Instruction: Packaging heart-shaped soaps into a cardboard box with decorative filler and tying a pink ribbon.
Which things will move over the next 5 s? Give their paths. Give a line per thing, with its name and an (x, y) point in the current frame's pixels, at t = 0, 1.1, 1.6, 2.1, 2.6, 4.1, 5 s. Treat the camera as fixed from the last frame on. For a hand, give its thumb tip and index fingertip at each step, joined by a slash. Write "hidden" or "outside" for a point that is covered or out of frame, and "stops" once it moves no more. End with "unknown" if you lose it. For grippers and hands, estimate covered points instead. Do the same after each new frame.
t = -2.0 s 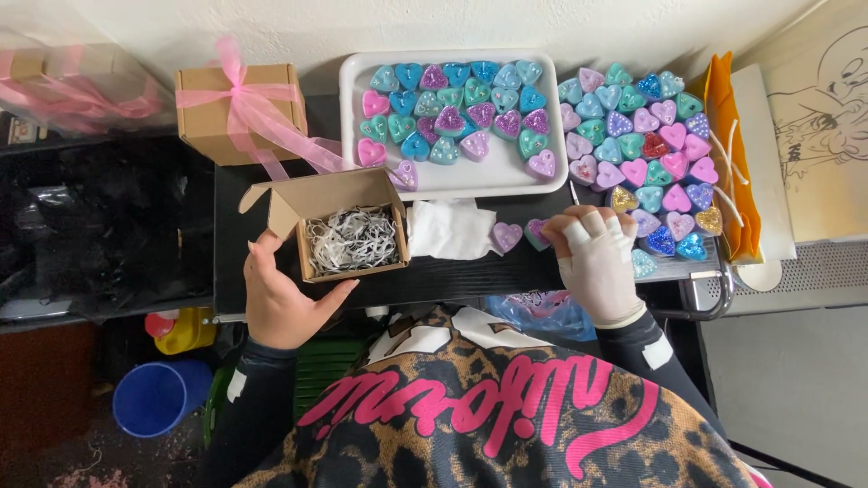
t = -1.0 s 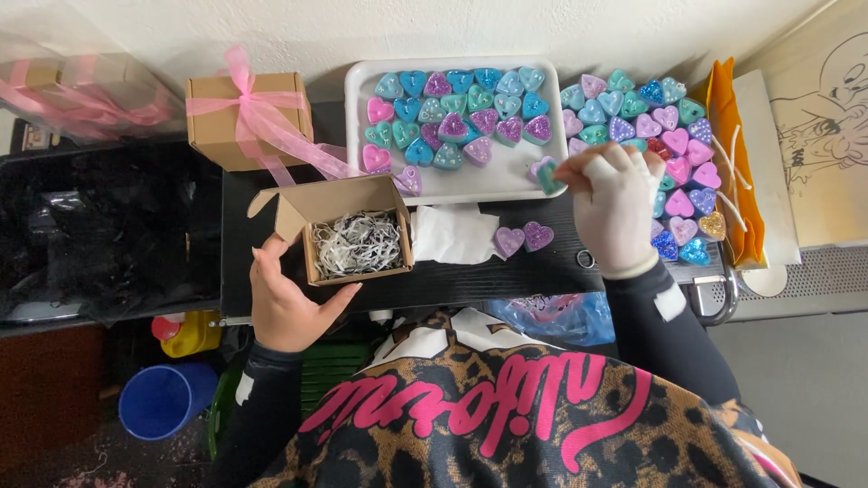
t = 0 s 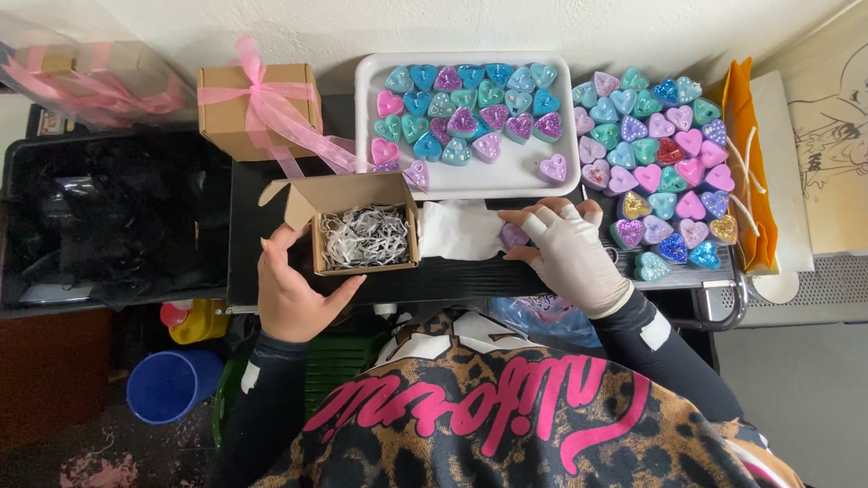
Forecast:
white wipe: (460, 229) (460, 229) (552, 266) (587, 300) (565, 231) (539, 268) (539, 297)
purple glitter heart soap with teal base: (555, 234) (555, 234) (555, 234) (561, 237) (525, 247) (539, 283) (511, 283)
lilac heart soap: (513, 236) (512, 162) stops
left hand: (358, 274)/(267, 232) (350, 273)/(263, 253) (483, 304)/(491, 268) (549, 263)/(572, 196) (521, 266)/(490, 186) (541, 304)/(553, 267) (518, 316)/(521, 262)
right hand: (508, 259)/(503, 213) (482, 273)/(468, 235) (564, 288)/(577, 280) (604, 309)/(598, 290) (572, 242)/(568, 219) (553, 287)/(521, 266) (529, 278)/(528, 268)

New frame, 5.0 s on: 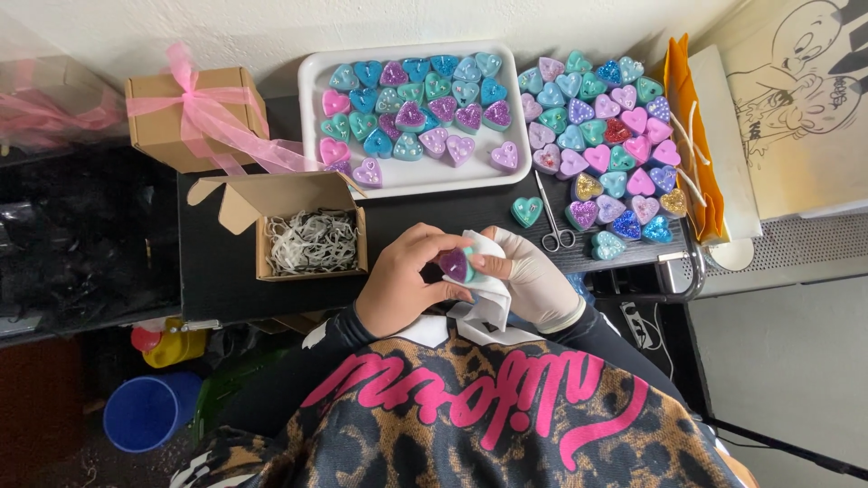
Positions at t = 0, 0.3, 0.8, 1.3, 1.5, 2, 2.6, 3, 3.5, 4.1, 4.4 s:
white wipe: (488, 275) (484, 254) (483, 239) (475, 243) (478, 239) (465, 262) (476, 245) (466, 268) (470, 260) (500, 259) (504, 250)
purple glitter heart soap with teal base: (457, 264) (453, 255) (376, 279) (407, 281) (422, 270) (431, 274) (434, 279) (430, 281) (440, 274) (440, 290) (438, 275)
left hand: (470, 296)/(466, 242) (466, 279)/(463, 234) (350, 292)/(390, 246) (382, 292)/(421, 253) (396, 284)/(430, 245) (418, 280)/(436, 261) (413, 289)/(441, 261) (416, 287)/(443, 265) (416, 277)/(447, 254) (428, 306)/(435, 291) (422, 294)/(434, 262)
right hand: (478, 257)/(478, 248) (474, 257)/(485, 242) (488, 241)/(492, 223) (481, 247)/(484, 232) (485, 242)/(480, 222) (464, 282)/(435, 251) (483, 257)/(474, 231) (463, 302)/(445, 280) (463, 269)/(450, 248) (508, 280)/(498, 265) (506, 260)/(502, 238)

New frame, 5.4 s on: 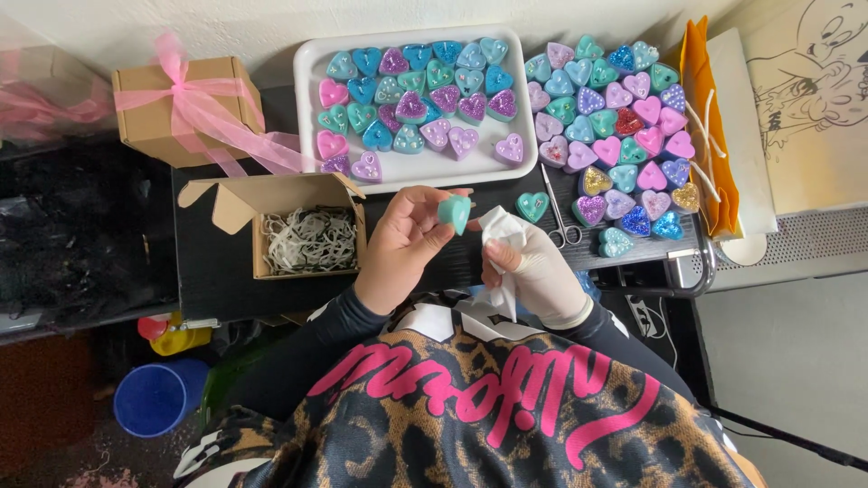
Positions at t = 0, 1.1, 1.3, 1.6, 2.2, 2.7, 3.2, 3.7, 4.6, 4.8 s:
open cardboard box with shredded paper filler: (309, 233) (309, 233) (309, 233) (309, 233) (309, 233) (309, 233) (309, 233) (309, 233) (316, 234) (348, 234)
white wipe: (502, 248) (492, 158) (493, 153) (499, 145) (539, 192) (508, 242) (487, 244) (489, 242) (490, 249) (491, 251)
purple glitter heart soap with teal base: (454, 213) (432, 239) (434, 245) (436, 246) (435, 250) (426, 299) (392, 259) (403, 256) (290, 252) (325, 249)
left hand: (451, 228)/(447, 202) (437, 256)/(428, 231) (437, 260)/(432, 237) (440, 261)/(436, 237) (419, 252)/(436, 221) (420, 301)/(427, 281) (384, 260)/(403, 233) (398, 263)/(408, 236) (332, 245)/(303, 236) (367, 245)/(334, 230)
right hand: (493, 240)/(470, 225) (477, 155)/(486, 156) (481, 149)/(493, 150) (485, 144)/(502, 147) (526, 193)/(525, 184) (493, 251)/(491, 243) (474, 255)/(472, 249) (475, 253)/(472, 246) (477, 258)/(474, 250) (480, 260)/(476, 253)

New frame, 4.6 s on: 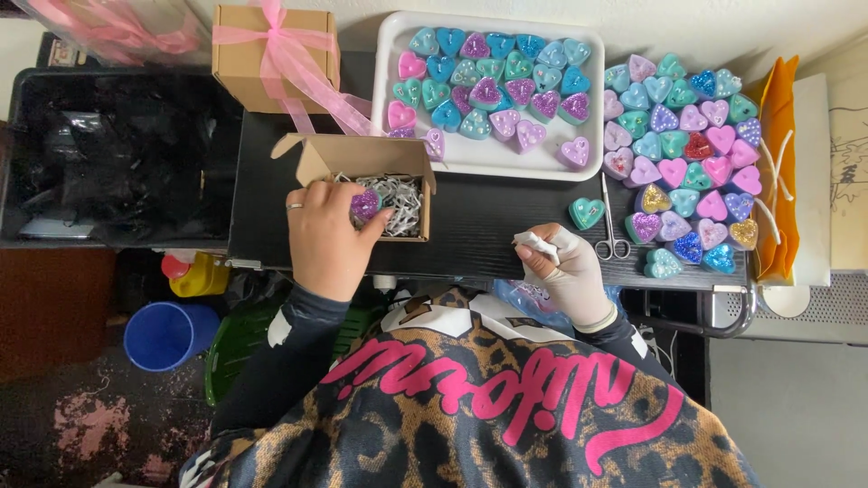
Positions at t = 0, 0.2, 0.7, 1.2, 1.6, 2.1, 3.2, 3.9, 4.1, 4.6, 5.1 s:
open cardboard box with shredded paper filler: (377, 198) (409, 204) (411, 205) (414, 206) (414, 209) (419, 195) stops
white wipe: (537, 245) (538, 248) (541, 247) (580, 256) (596, 227) (590, 229) (539, 247) (529, 251) (541, 256) (545, 252) (545, 263)
purple glitter heart soap with teal base: (365, 206) (400, 209) (403, 211) (409, 207) (423, 198) stops
teal heart soap: (586, 213) (586, 213) (586, 213) (586, 213) (594, 211) (589, 214) (515, 268) (509, 253) (520, 255) (523, 252) (516, 254)
left hand: (387, 213)/(362, 199) (422, 219)/(394, 198) (422, 230)/(394, 205) (407, 221)/(382, 190) (437, 263)/(425, 251) (456, 257)/(449, 248) (491, 255)/(519, 260) (491, 247)/(519, 247) (496, 253)/(520, 249) (515, 280)/(516, 233) (513, 280)/(514, 237)
right hand: (523, 252)/(521, 244) (525, 255)/(522, 248) (529, 255)/(526, 247) (554, 257)/(564, 267) (568, 225)/(607, 188) (568, 229)/(599, 200) (540, 253)/(524, 251) (507, 276)/(526, 232) (519, 263)/(537, 240) (527, 266)/(537, 261) (534, 261)/(537, 262)

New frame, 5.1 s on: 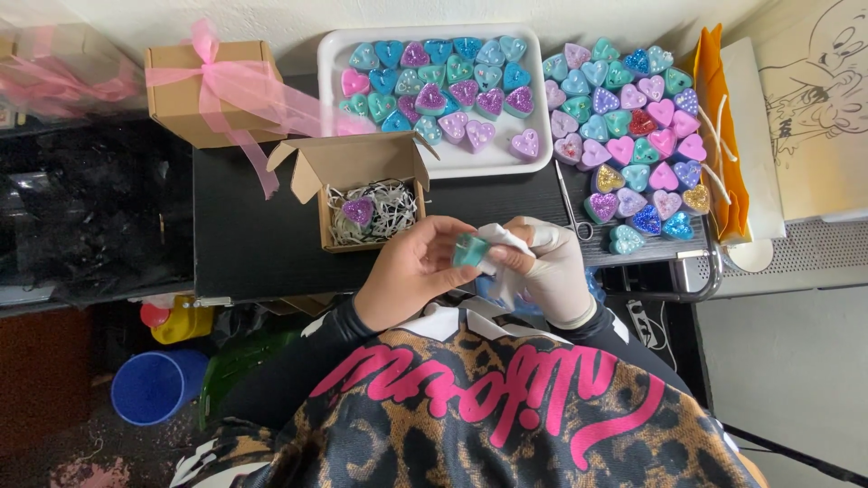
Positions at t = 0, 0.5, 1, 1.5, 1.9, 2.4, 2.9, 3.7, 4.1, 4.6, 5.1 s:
white wipe: (506, 255) (531, 243) (503, 249) (533, 216) (523, 229) (498, 234) (488, 269) (537, 235) (539, 208) stops
teal heart soap: (471, 251) (470, 259) (466, 246) (458, 243) (455, 235) (472, 241) (463, 242) (453, 236) (466, 232) (469, 247) (447, 265)
left hand: (474, 277)/(471, 234) (444, 262)/(489, 247) (447, 255)/(483, 233) (435, 256)/(468, 226) (427, 241)/(469, 234) (479, 267)/(472, 226) (475, 265)/(455, 227) (431, 240)/(455, 238) (436, 225)/(470, 224) (440, 232)/(486, 244) (339, 226)/(327, 222)
right hand: (495, 254)/(498, 255) (521, 244)/(530, 232) (504, 273)/(480, 240) (535, 209)/(548, 175) (528, 213)/(543, 161) (502, 241)/(491, 218) (503, 256)/(498, 213) (549, 208)/(553, 173) (513, 237)/(520, 200) (466, 272)/(468, 227) (447, 296)/(444, 245)

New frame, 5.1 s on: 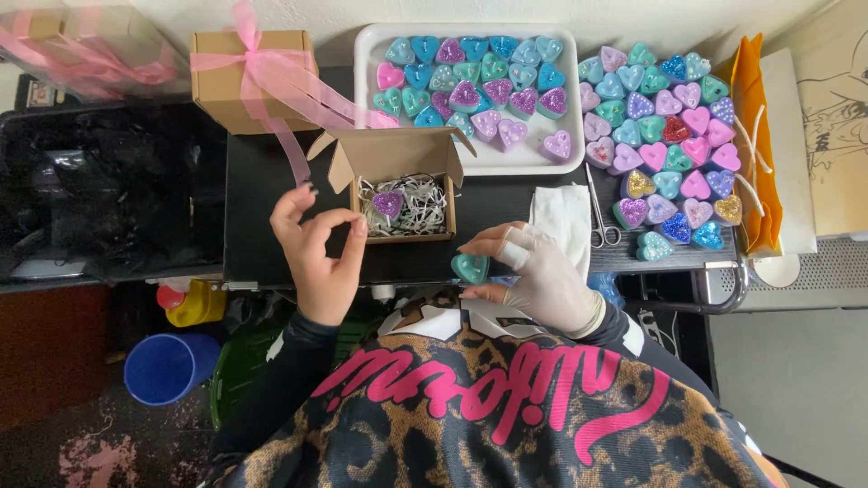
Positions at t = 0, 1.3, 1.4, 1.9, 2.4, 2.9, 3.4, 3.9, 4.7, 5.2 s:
open cardboard box with shredded paper filler: (401, 198) (481, 221) (479, 220) (480, 223) (481, 226) (477, 225) (475, 224) (471, 218) (470, 219) (477, 225)
purple glitter heart soap with teal base: (388, 203) (388, 203) (388, 203) (388, 203) (458, 229) (454, 226) (451, 235) (451, 228) stops
teal heart soap: (469, 267) (489, 225) (489, 225) (486, 224) (487, 232) (483, 230) (480, 232) (479, 228) stops
left hand: (363, 222)/(352, 218) (465, 269)/(443, 202) (465, 267)/(441, 201) (464, 270)/(445, 206) (450, 246)/(446, 212) (458, 240)/(448, 213) (452, 250)/(438, 223) (454, 242)/(440, 220) (447, 271)/(390, 180) (448, 275)/(397, 186)
right hand: (467, 298)/(467, 247) (467, 251)/(504, 215) (468, 251)/(502, 216) (481, 254)/(494, 210) (483, 253)/(492, 220) (480, 253)/(487, 217) (477, 252)/(489, 220) (482, 251)/(489, 214) (494, 259)/(519, 210) (471, 264)/(503, 208)

